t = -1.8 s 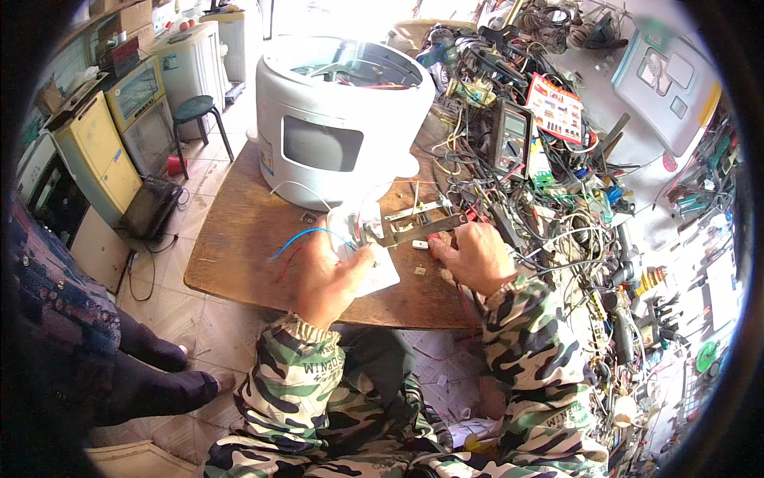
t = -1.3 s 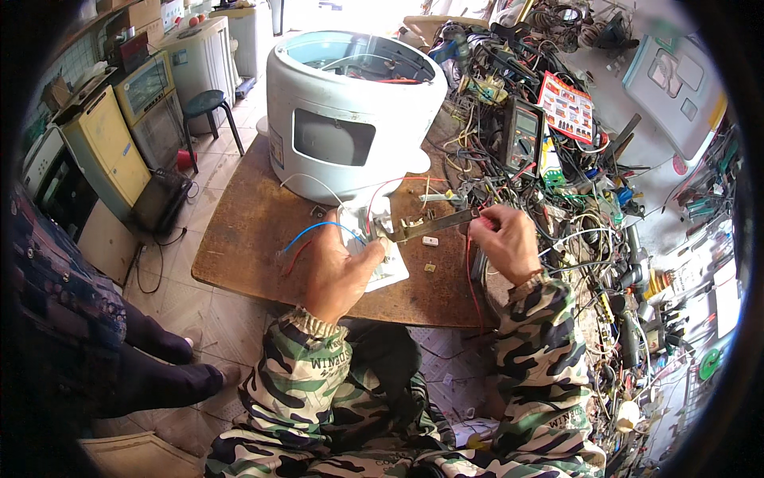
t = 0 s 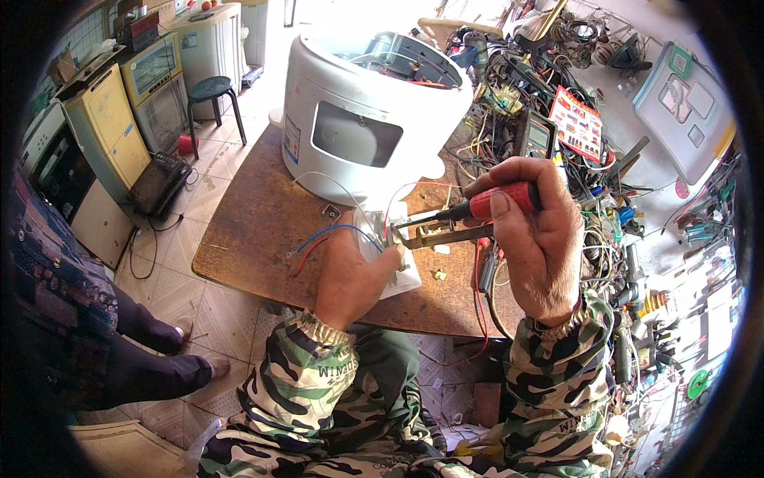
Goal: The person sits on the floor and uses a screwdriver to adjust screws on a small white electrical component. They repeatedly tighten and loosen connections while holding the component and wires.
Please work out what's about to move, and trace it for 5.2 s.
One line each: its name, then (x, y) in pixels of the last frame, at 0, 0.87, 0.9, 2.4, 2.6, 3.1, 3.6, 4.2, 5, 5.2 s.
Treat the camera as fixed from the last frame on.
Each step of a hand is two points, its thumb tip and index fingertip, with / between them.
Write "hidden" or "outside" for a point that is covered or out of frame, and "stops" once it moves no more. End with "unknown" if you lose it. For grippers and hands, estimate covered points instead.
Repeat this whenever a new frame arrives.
red-handled screwdriver: (480, 207) (468, 196) (466, 195) (462, 197) (463, 204) (458, 199) (463, 198) (459, 205) (549, 210) (541, 277)
right hand: (492, 193)/(492, 173) (469, 184)/(480, 169) (468, 189)/(479, 171) (455, 202)/(476, 192) (462, 194)/(485, 191) (458, 196)/(486, 190) (460, 205)/(487, 196) (453, 209)/(478, 195) (546, 213)/(565, 203) (540, 278)/(560, 261)

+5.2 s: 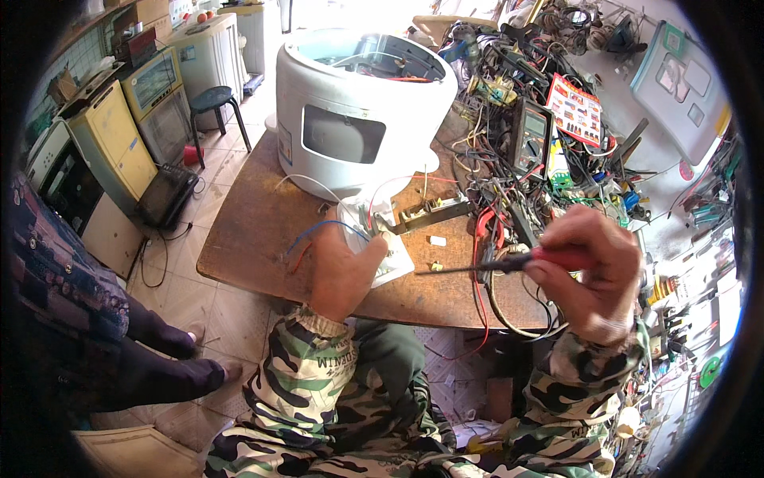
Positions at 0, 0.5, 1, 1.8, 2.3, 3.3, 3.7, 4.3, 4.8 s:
red-handled screwdriver: (528, 262) (478, 242) (462, 245) (465, 252) (466, 251) (469, 247) (466, 250) (460, 262) (600, 210)
right hand: (527, 262)/(548, 244) (478, 249)/(496, 232) (469, 245)/(486, 236) (474, 249)/(487, 242) (477, 255)/(481, 246) (467, 253)/(483, 243) (466, 254)/(482, 245) (461, 269)/(476, 258) (608, 216)/(594, 203)

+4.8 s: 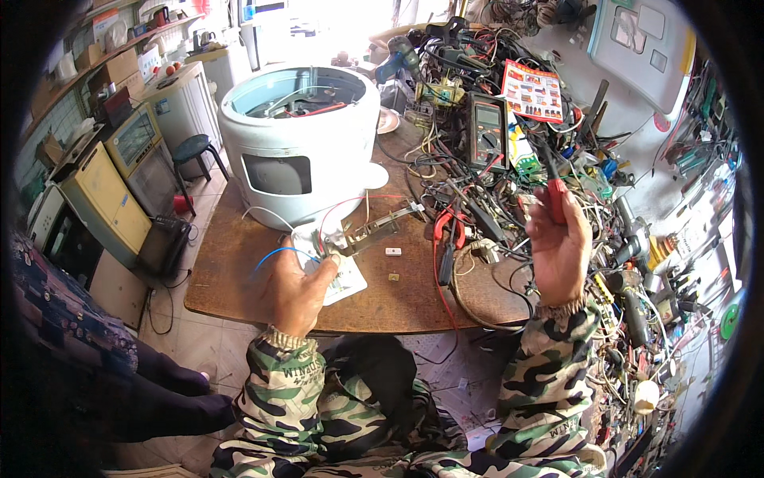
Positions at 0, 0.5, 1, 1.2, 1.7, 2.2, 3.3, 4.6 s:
white switch panel with metal lever and wires: (334, 257) (330, 262) (334, 260) (354, 259) (362, 266) (362, 266) (359, 269) (366, 263)
red-handled screwdriver: (555, 188) (461, 184) (452, 189) (456, 187) (449, 188) (456, 190) (447, 192) (446, 193)
left hand: (334, 259)/(322, 233) (335, 263)/(320, 232) (337, 261)/(331, 238) (351, 263)/(341, 242) (251, 282)/(246, 276) (261, 287)/(253, 286) (373, 262)/(356, 238) (380, 275)/(372, 238)
right hand: (565, 192)/(548, 182) (445, 189)/(447, 201) (434, 195)/(435, 203) (440, 194)/(441, 201) (441, 196)/(441, 201) (440, 196)/(442, 203) (427, 199)/(429, 207) (428, 201)/(430, 208)

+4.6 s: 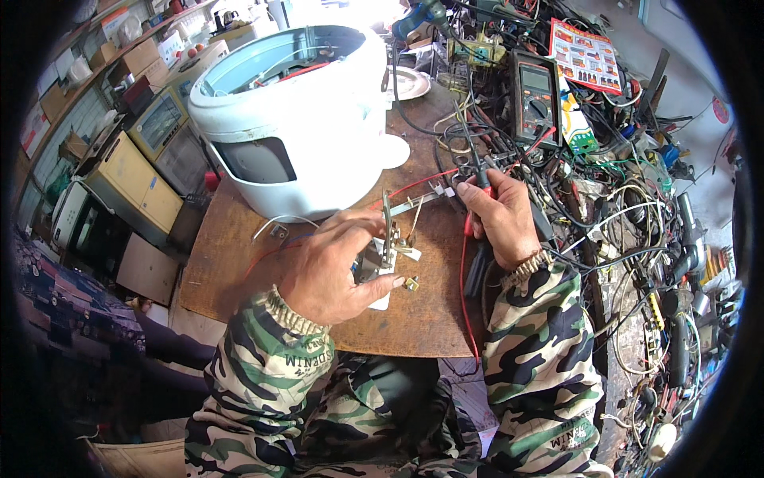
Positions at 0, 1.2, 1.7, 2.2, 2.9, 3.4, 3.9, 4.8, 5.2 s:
white switch panel with metal lever and wires: (378, 261) (380, 249) (374, 250) (352, 259) (359, 257) (364, 255) (361, 251) stops
red-handled screwdriver: (482, 177) (477, 180) (479, 178) (460, 193) stops
black-handled screwdriver: (540, 221) (540, 221) (540, 221) (540, 221) (536, 202) (565, 170) (331, 266) (340, 249) (332, 256)
left hand: (392, 279)/(384, 233) (409, 279)/(383, 246) (394, 281)/(382, 250) (377, 291)/(358, 269) (385, 292)/(367, 269) (391, 291)/(370, 267) (393, 293)/(377, 262) stops
right hand: (460, 186)/(463, 194) (470, 185)/(476, 169) (478, 184)/(485, 164) (460, 195)/(470, 182) (535, 212)/(552, 206) (563, 173)/(576, 156) (380, 226)/(412, 177) (363, 228)/(398, 192) (359, 241)/(370, 181)

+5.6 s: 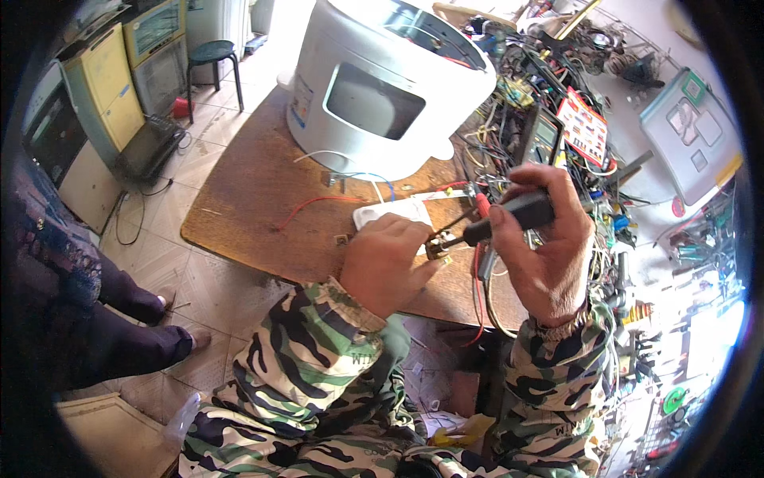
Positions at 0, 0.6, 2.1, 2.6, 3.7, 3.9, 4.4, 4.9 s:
white switch panel with metal lever and wires: (399, 216) (401, 218) (401, 216) (403, 215) (402, 215) (400, 215) (400, 214) (416, 234)
left hand: (433, 264)/(427, 234) (435, 265)/(428, 237) (432, 263)/(424, 239) (433, 265)/(425, 238) (435, 263)/(426, 239) (434, 262)/(425, 238) (434, 263)/(427, 230) (410, 248)/(413, 215)
right hand: (489, 211)/(516, 178) (496, 207)/(519, 193) (491, 211)/(513, 200) (496, 220)/(513, 199) (501, 219)/(519, 194) (499, 207)/(519, 186) (504, 220)/(514, 181) (512, 217)/(510, 175)

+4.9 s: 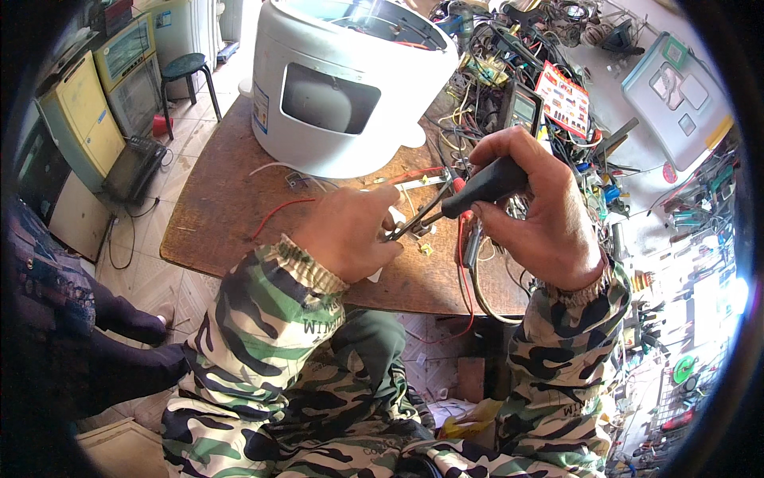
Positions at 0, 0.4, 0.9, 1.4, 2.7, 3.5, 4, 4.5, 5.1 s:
left hand: (388, 243)/(389, 209) (406, 232)/(408, 181) (405, 237)/(406, 181) stops
right hand: (486, 202)/(479, 157) (488, 198)/(482, 156) (468, 180)/(482, 155) (475, 182)/(490, 164) (477, 185)/(494, 165) (477, 185)/(485, 159) (476, 182)/(490, 146) (471, 189)/(488, 152) (481, 192)/(485, 153)

